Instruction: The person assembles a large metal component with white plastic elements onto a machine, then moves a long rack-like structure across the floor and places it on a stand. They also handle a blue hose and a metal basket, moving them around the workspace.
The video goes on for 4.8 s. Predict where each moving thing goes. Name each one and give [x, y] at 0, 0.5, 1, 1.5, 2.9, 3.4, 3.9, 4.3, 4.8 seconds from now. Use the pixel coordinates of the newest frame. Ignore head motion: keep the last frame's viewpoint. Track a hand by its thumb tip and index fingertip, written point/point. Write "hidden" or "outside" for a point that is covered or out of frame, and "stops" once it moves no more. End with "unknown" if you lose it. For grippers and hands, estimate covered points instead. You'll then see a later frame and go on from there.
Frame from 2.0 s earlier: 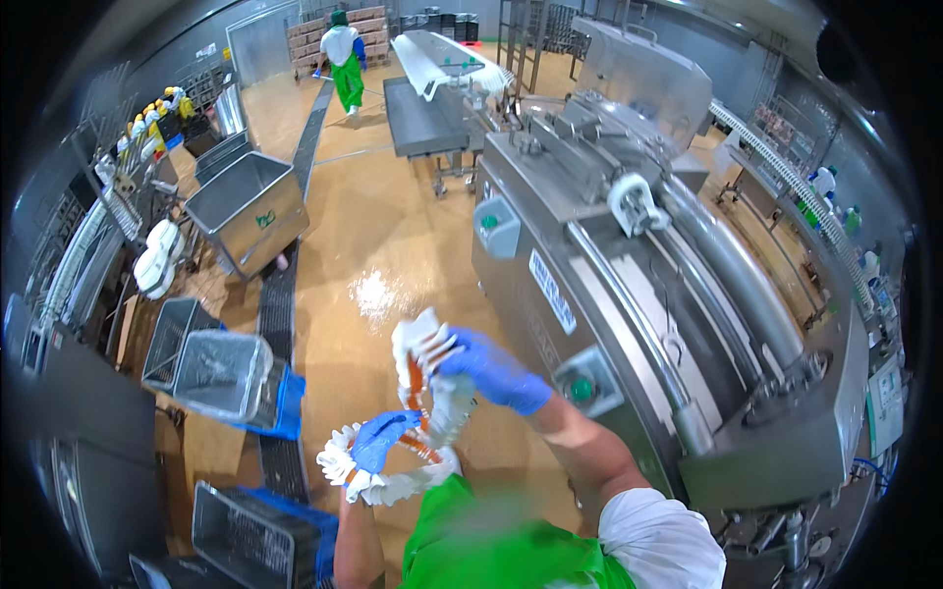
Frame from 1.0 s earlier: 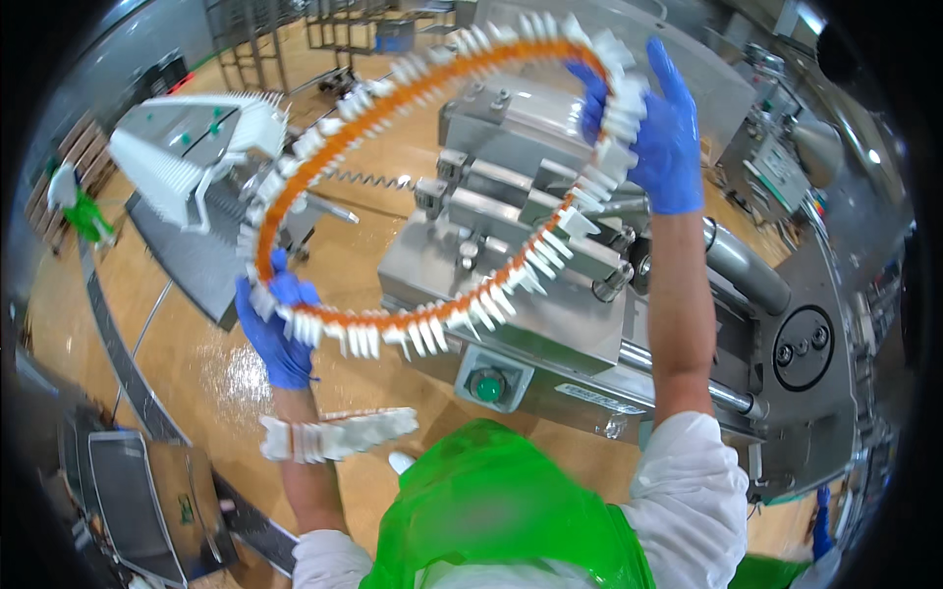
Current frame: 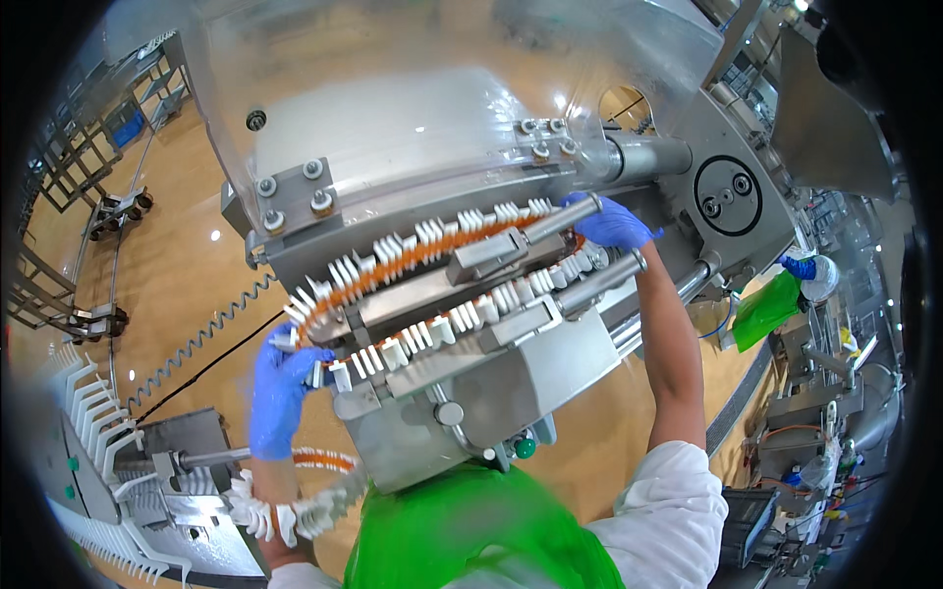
orange belt loop with white plastic teeth: [449, 292] [436, 299] [438, 301] [417, 302] [425, 301] [433, 301] [428, 296] [437, 301] [426, 300]
orange belt loop with white plastic teeth: [295, 493] [297, 475] [306, 491] [287, 462] [291, 471] [294, 480] [297, 480] [294, 473] [292, 464]
left hand: [303, 345]/[300, 322] [306, 367]/[292, 339] [313, 353]/[305, 340] [320, 345]/[304, 324] [265, 328]/[280, 320] [290, 332]/[306, 321] [290, 328]/[300, 316] [293, 332]/[308, 325] [308, 331]/[314, 309]
right hand: [569, 223]/[564, 215] [571, 232]/[559, 219] [600, 221]/[590, 171] [600, 206]/[599, 193] [574, 243]/[576, 232] [572, 225]/[579, 212] [578, 166]/[579, 170] [562, 191]/[590, 204] [562, 188]/[590, 201]

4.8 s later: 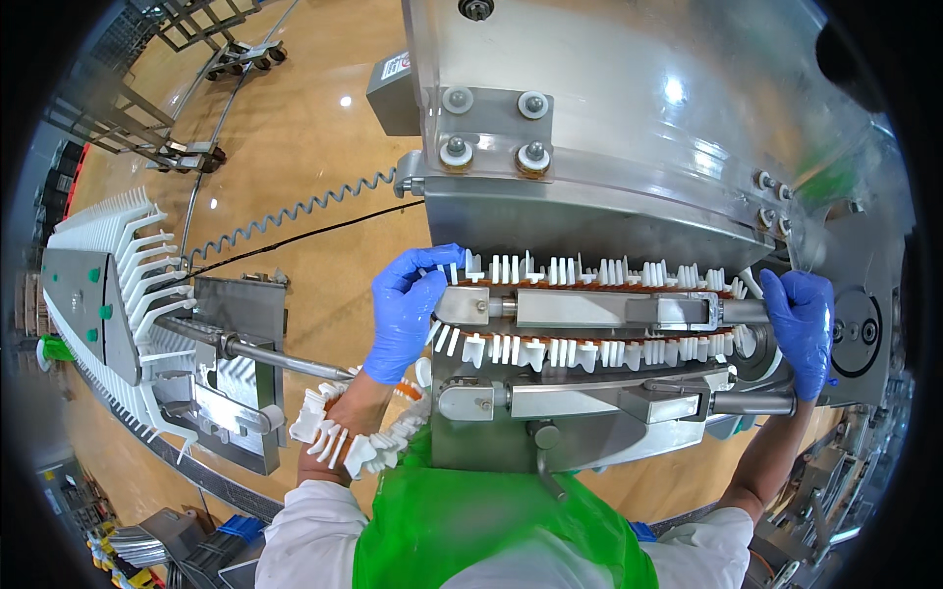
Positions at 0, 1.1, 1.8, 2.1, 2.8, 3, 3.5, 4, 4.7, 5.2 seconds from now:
left hand: [437, 282]/[454, 259] [440, 276]/[451, 250] [441, 274]/[454, 237] [435, 260]/[447, 232] [429, 263]/[447, 248] [426, 263]/[443, 248] [411, 261]/[434, 238] [415, 276]/[423, 240] [433, 294]/[460, 254] [420, 288]/[438, 245]
right hand: [768, 275]/[783, 305] [766, 272]/[782, 296] [808, 262]/[811, 271] [753, 255]/[755, 259] [734, 257]/[734, 268] [741, 270]/[742, 284] [765, 271]/[776, 298] [773, 263]/[767, 280] [779, 255]/[781, 296] [781, 253]/[776, 280]

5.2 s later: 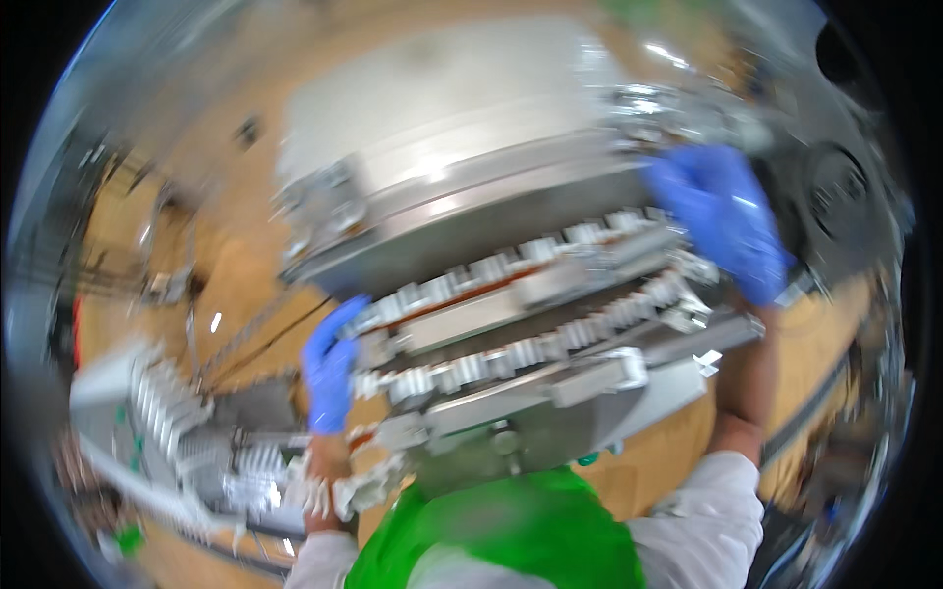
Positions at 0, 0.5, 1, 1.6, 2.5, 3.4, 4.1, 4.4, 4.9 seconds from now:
orange belt loop with white plastic teeth: [523, 309] [491, 289] [527, 304] [521, 306] [505, 313] [521, 289] [500, 301] [523, 285] [534, 283]
orange belt loop with white plastic teeth: [346, 479] [360, 480] [378, 483] [361, 486] [357, 489] [371, 489] [363, 497] [365, 493] [376, 499]
left hand: [352, 348]/[356, 307] [311, 337]/[315, 309] [323, 336]/[325, 310] [343, 335]/[349, 310] [342, 320]/[356, 306] [336, 305]/[336, 305] [324, 308]/[330, 313] [361, 308]/[354, 308] [344, 328]/[331, 304]
right hand: [652, 162]/[674, 193] [730, 225]/[718, 209] [633, 218]/[625, 224] [699, 180]/[678, 162] [647, 209]/[633, 185] [644, 259]/[658, 230] [670, 259]/[674, 218] [654, 249]/[656, 221] [661, 223]/[643, 215]

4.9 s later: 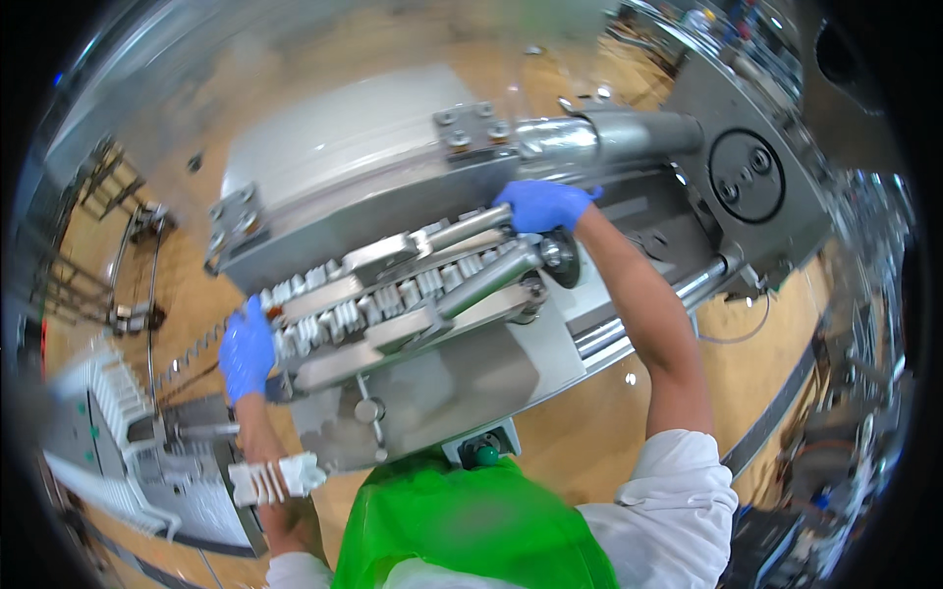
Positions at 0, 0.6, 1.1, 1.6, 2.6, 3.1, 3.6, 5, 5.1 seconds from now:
orange belt loop with white plastic teeth: [398, 280] [371, 291] stops
orange belt loop with white plastic teeth: [277, 479] [315, 517] [292, 500] [271, 502] [243, 463] [262, 491] [267, 501] [375, 388] [366, 396]
steel belt guide arm with handle: [380, 346] [394, 348] [385, 364] [384, 371] [388, 369] [352, 389] [367, 380] stops
left hand: [255, 321]/[248, 303] [291, 377]/[297, 373] [317, 389]/[332, 384] [315, 396]/[332, 394] [314, 405]/[335, 407] [278, 381]/[302, 376] [263, 368]/[275, 363] [254, 440]/[247, 393] [245, 441]/[244, 409]
right hand: [518, 221]/[504, 218] [418, 455]/[403, 444] [392, 441]/[422, 457] [392, 446]/[410, 463] [571, 216]/[544, 247] [428, 331]/[452, 304] [286, 527]/[281, 507] [552, 294]/[557, 266] [537, 302]/[536, 264]

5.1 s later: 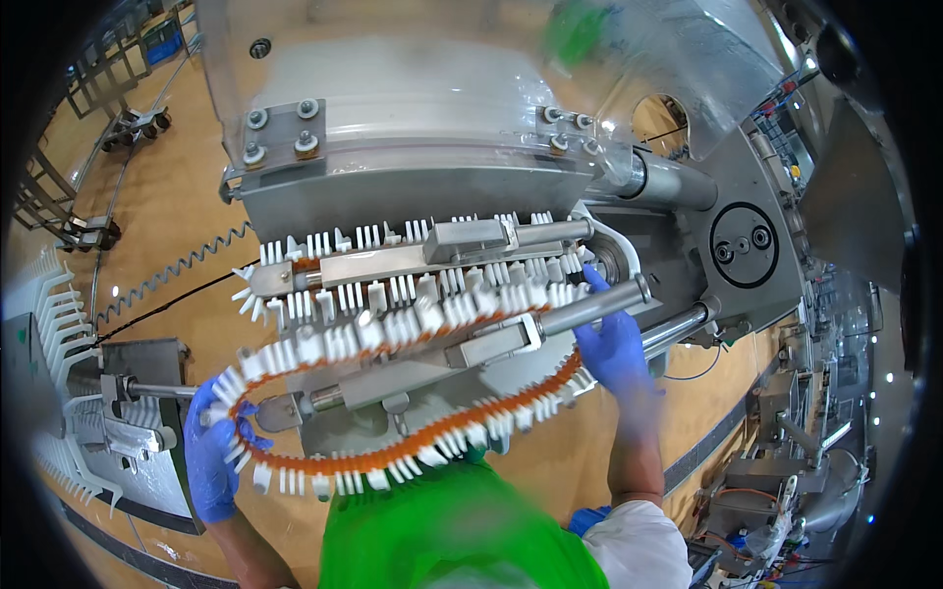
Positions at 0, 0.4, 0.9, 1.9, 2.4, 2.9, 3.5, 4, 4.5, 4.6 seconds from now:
orange belt loop with white plastic teeth: [405, 386] [403, 377] [402, 383] [396, 390] [419, 383] [417, 384] [420, 390] [425, 377] [422, 364] [419, 366]
left hand: [236, 424]/[229, 379] [253, 432]/[258, 397] [256, 451]/[262, 414] [278, 450]/[290, 396] [293, 431]/[300, 396] [282, 458]/[279, 413] [286, 470]/[277, 415] [287, 449]/[279, 406] [272, 434]/[265, 402] [272, 429]/[269, 398]
right hand: [581, 316]/[587, 280] [596, 307]/[555, 266] [606, 298]/[552, 275] [601, 300]/[556, 275] [593, 306]/[550, 285] [597, 304]/[560, 286] [589, 309]/[580, 277] [603, 311]/[576, 292] [605, 292]/[573, 264] [603, 294]/[570, 267]

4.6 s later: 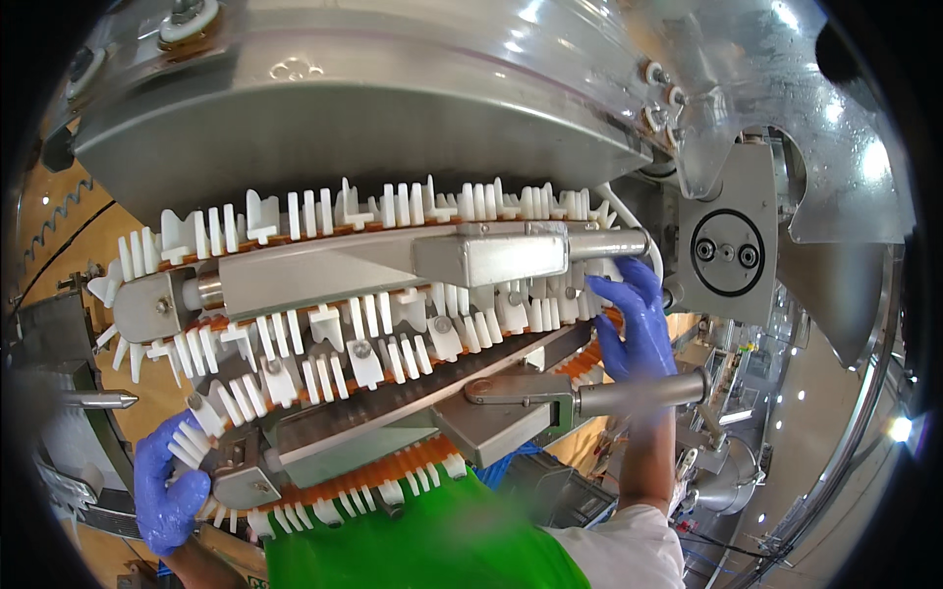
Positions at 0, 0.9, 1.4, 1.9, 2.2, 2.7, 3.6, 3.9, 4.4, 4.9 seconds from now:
orange belt loop with white plastic teeth: [346, 265] [346, 265] [346, 265] [346, 265] [346, 265] [346, 265] [394, 256] [414, 241] [386, 241] [394, 239]
orange belt loop with white plastic teeth: [386, 409] [389, 411] [392, 408] [392, 408] [391, 406] [389, 419] [394, 391] [413, 380] [386, 381] [387, 375]
left hand: [202, 484]/[184, 420] [204, 479]/[193, 424] [210, 496]/[199, 445] [205, 463]/[199, 410] [195, 454]/[190, 401] [188, 483]/[188, 428] [170, 280]/[146, 217] [172, 262]/[113, 209] [163, 291]/[136, 234] [178, 291]/[128, 236]
right hand: [616, 311]/[596, 278] [625, 320]/[594, 282] [620, 322]/[597, 289] [606, 326]/[586, 296] [620, 330]/[591, 291] [623, 322]/[600, 290] [597, 319]/[582, 283] [596, 322]/[595, 272] [581, 327]/[596, 276] [577, 323]/[600, 281]

